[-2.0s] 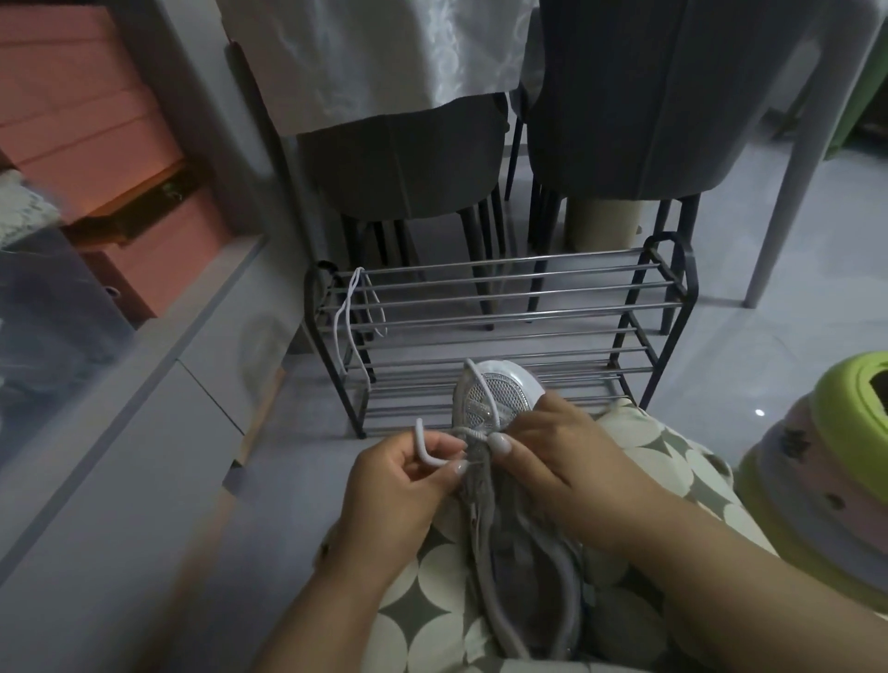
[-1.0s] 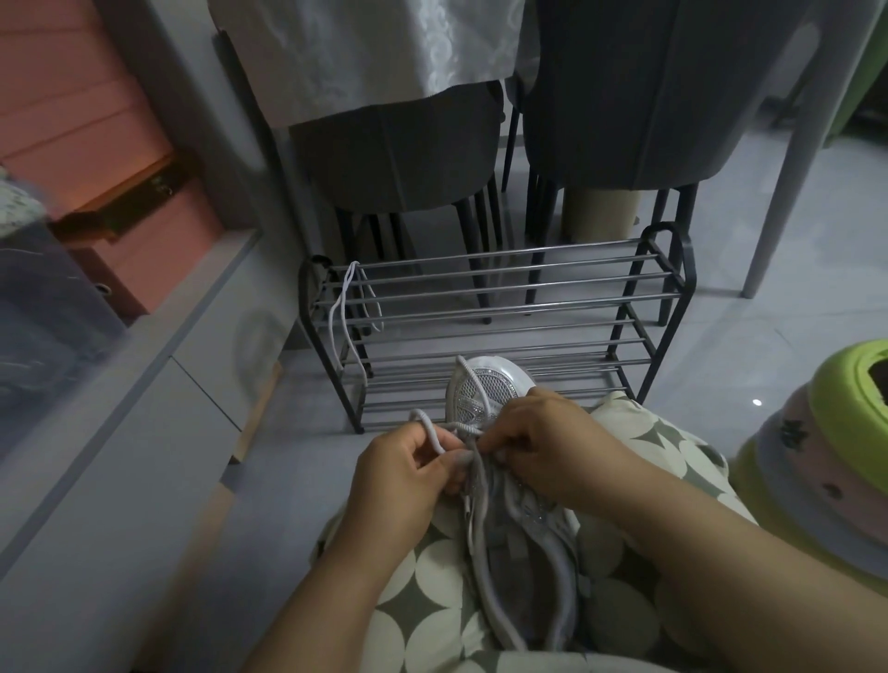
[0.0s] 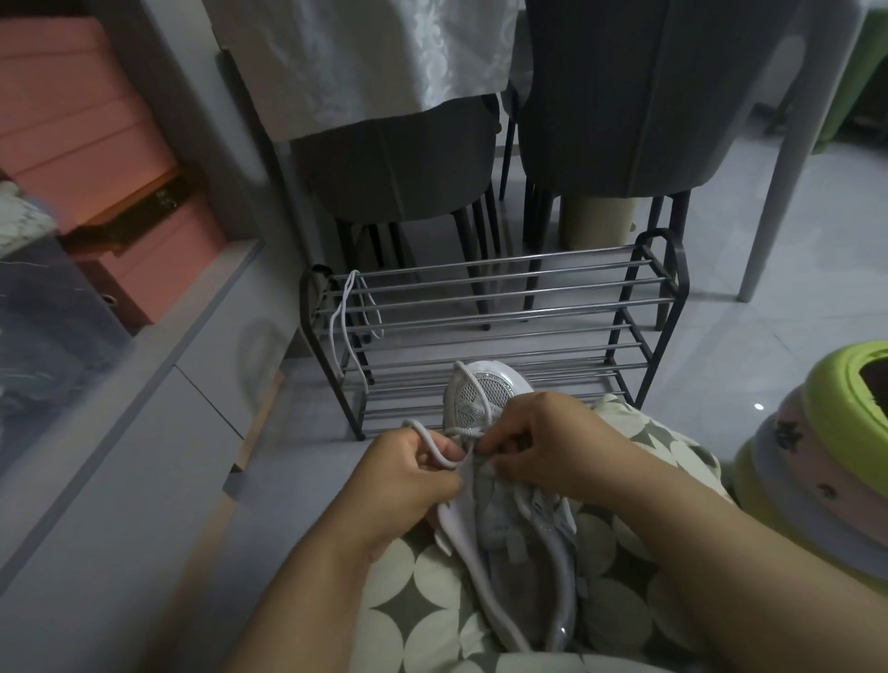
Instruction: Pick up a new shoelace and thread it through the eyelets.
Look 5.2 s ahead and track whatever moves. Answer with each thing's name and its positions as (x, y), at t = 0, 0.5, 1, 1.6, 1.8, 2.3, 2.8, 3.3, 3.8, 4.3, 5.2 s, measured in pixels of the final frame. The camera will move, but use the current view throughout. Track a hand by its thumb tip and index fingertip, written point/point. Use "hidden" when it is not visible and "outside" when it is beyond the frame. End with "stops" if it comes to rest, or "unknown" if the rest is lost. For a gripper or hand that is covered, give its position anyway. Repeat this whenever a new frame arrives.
white shoelace: (444, 457) (446, 458) (473, 432) (467, 439) (474, 441) (475, 441) (498, 447) (497, 463) (510, 442) (505, 455) (506, 359)
left hand: (456, 486)/(464, 470) (465, 480)/(463, 462) (356, 398)/(361, 423) (321, 400)/(330, 440) (350, 399)/(345, 438) (407, 413)/(397, 422) (474, 453)/(469, 442) (463, 448)/(463, 443) (503, 409)/(490, 424) (540, 355)/(539, 394) (501, 301)/(522, 315)
right hand: (487, 463)/(470, 450) (471, 460)/(475, 458) (565, 350)/(557, 361) (537, 403)/(562, 416) (601, 323)/(590, 354) (548, 386)/(556, 407) (532, 453)/(545, 446) (572, 544)/(584, 538) (526, 423)/(549, 436) (507, 393)/(520, 404) (519, 375)/(514, 358)

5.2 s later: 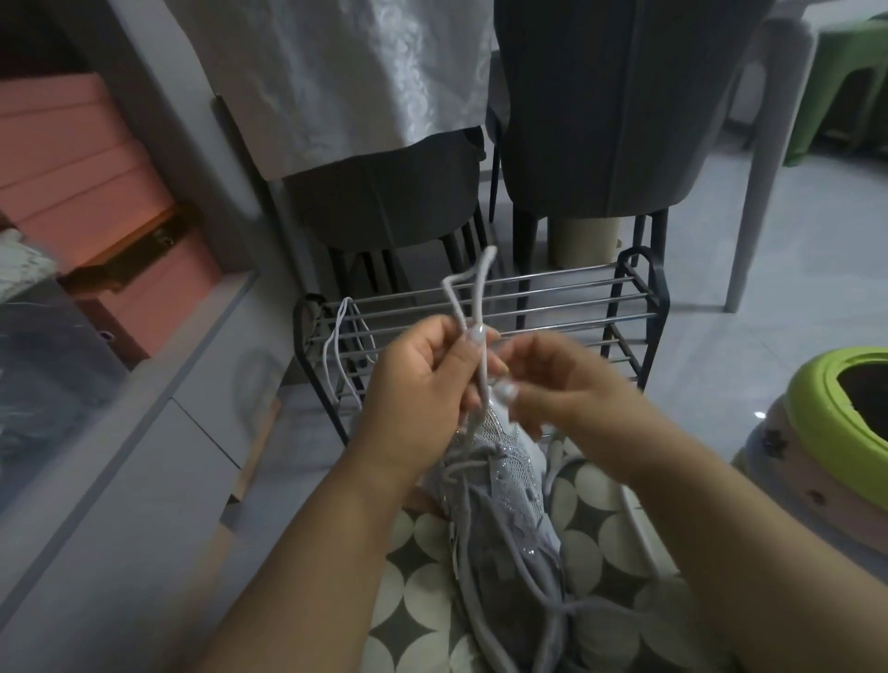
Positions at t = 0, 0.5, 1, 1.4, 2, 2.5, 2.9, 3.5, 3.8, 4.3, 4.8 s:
white shoelace: (483, 382) (498, 349) (501, 434) (501, 445) (503, 447) (506, 458) (503, 461) (472, 492) (510, 468) (468, 482) (507, 466)
left hand: (475, 328)/(495, 340) (470, 309)/(474, 304) (488, 460)/(446, 505) (498, 484)/(502, 473) (492, 483)/(511, 487) (499, 482)/(506, 503) (507, 475)/(503, 496) (367, 478)/(364, 500) (505, 484)/(502, 489) (290, 471)/(288, 493) (500, 474)/(493, 489)
right hand: (494, 397)/(492, 380) (521, 416)/(510, 426) (509, 442)/(506, 453) (504, 467)/(519, 463) (480, 475)/(516, 466) (509, 491)/(500, 455) (524, 494)/(512, 460) (519, 500)/(516, 463) (518, 499)/(514, 459) (519, 495)/(507, 456) (516, 498)/(502, 456)

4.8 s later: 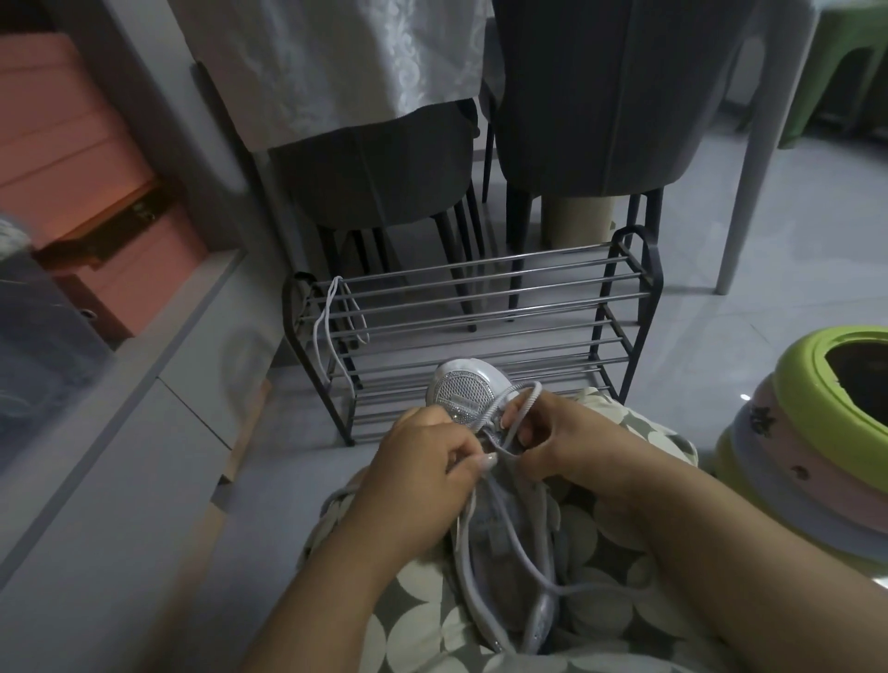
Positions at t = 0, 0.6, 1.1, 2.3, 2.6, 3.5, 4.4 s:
white shoelace: (499, 441) (467, 469) (436, 459) (448, 434) (433, 433) (410, 476) (423, 459)
left hand: (492, 449)/(486, 464) (395, 497)/(381, 521) (297, 462)/(287, 492) (444, 439)/(466, 413) (431, 439)/(450, 428) (325, 441)/(325, 428) (430, 465)/(431, 462)
right hand: (508, 472)/(495, 431) (515, 476)/(504, 450) (488, 434)/(509, 436) (424, 386)/(412, 414) (422, 390)/(411, 426) (484, 411)/(466, 473) (481, 414)/(459, 465)

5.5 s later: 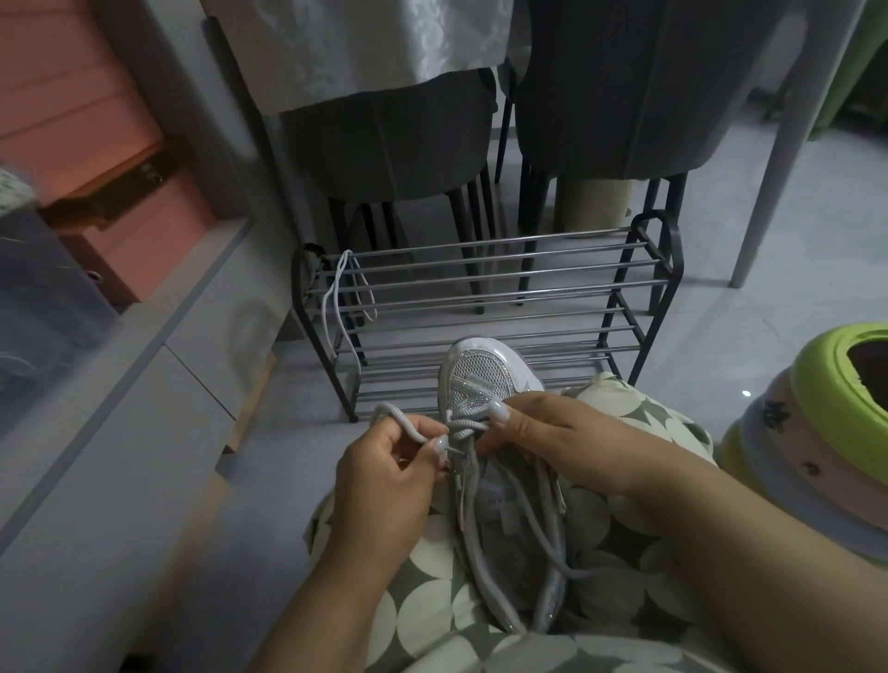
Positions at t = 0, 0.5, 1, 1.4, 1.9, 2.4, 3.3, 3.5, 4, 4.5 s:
white shoelace: (433, 436) (439, 435) (446, 444) (445, 443) (469, 425) (478, 443) (515, 425) (524, 411) (525, 423) (523, 421)
left hand: (433, 441)/(442, 436) (465, 440)/(463, 441) (455, 480)/(460, 446) (460, 478)/(460, 448) (379, 417)/(372, 444) (383, 412)/(374, 420) (465, 479)/(462, 430) (484, 465)/(470, 434) (473, 452)/(465, 463) (461, 431)/(462, 447)
right hand: (491, 404)/(477, 453) (487, 404)/(478, 456) (474, 467)/(475, 463) (477, 453)/(478, 454) (569, 325)/(569, 336) (534, 430)/(555, 435) (543, 392)/(567, 398) (570, 338)/(564, 365) (572, 319)/(578, 355) (572, 327)/(570, 361)

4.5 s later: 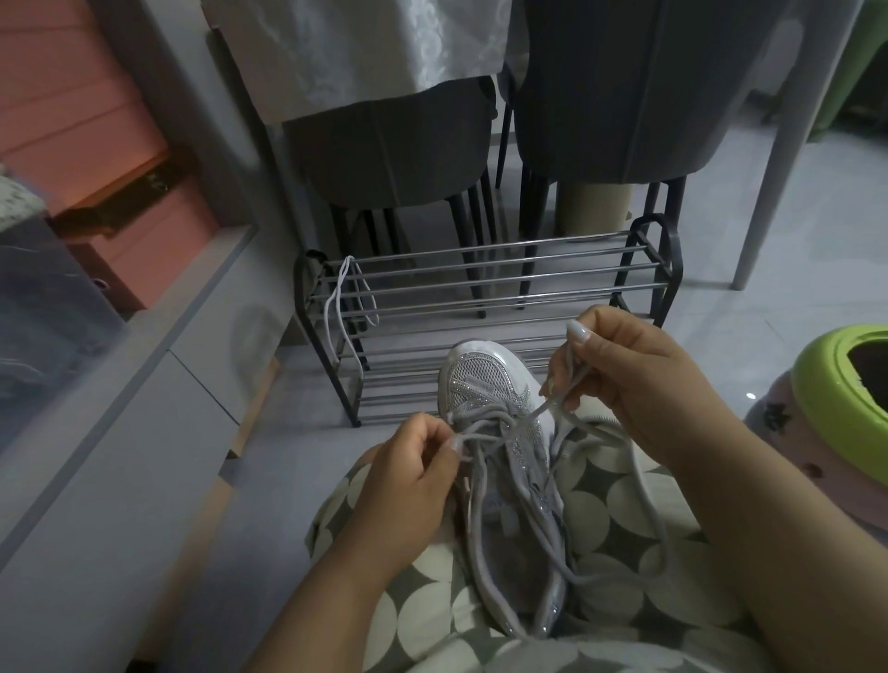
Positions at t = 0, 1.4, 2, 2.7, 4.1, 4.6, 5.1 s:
white shoelace: (522, 425) (479, 460) (560, 399) (515, 382) (516, 427) (517, 431) (486, 438)
left hand: (461, 434)/(462, 450) (452, 481)/(456, 444) (515, 442)/(519, 412) (460, 302)/(496, 323) (514, 458)/(529, 461) (499, 455)/(517, 462) (373, 410)/(388, 410)
right hand: (568, 332)/(568, 365) (512, 495)/(529, 488) (573, 330)/(540, 329) (539, 441)/(543, 452) (526, 451)/(521, 429) (496, 501)/(494, 440) (529, 470)/(529, 446)

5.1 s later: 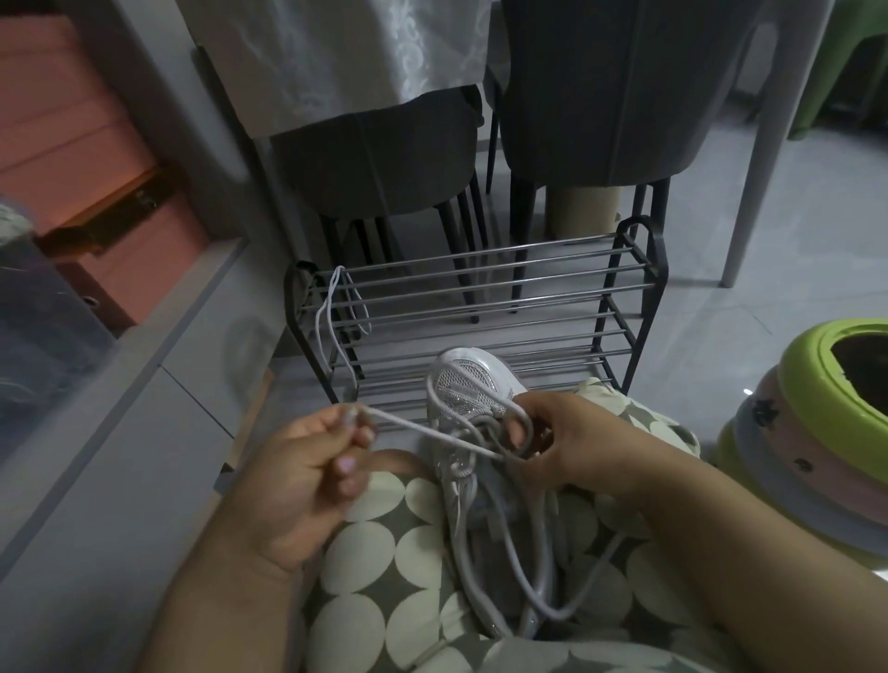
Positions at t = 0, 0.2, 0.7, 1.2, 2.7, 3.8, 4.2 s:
white shoelace: (472, 444) (471, 457) (502, 446) (460, 456) (451, 459) (436, 440) (420, 449)
left hand: (359, 420)/(373, 419) (325, 436)/(345, 444) (493, 458)/(487, 467) (329, 415)/(337, 437) (402, 451)/(379, 483) (424, 403)/(433, 421) (163, 349)/(185, 354)
right hand: (515, 474)/(515, 450) (502, 480)/(532, 437) (500, 379)/(520, 417) (504, 399)/(519, 429) (508, 434)/(523, 448) (424, 448)/(454, 468) (465, 390)/(478, 453)

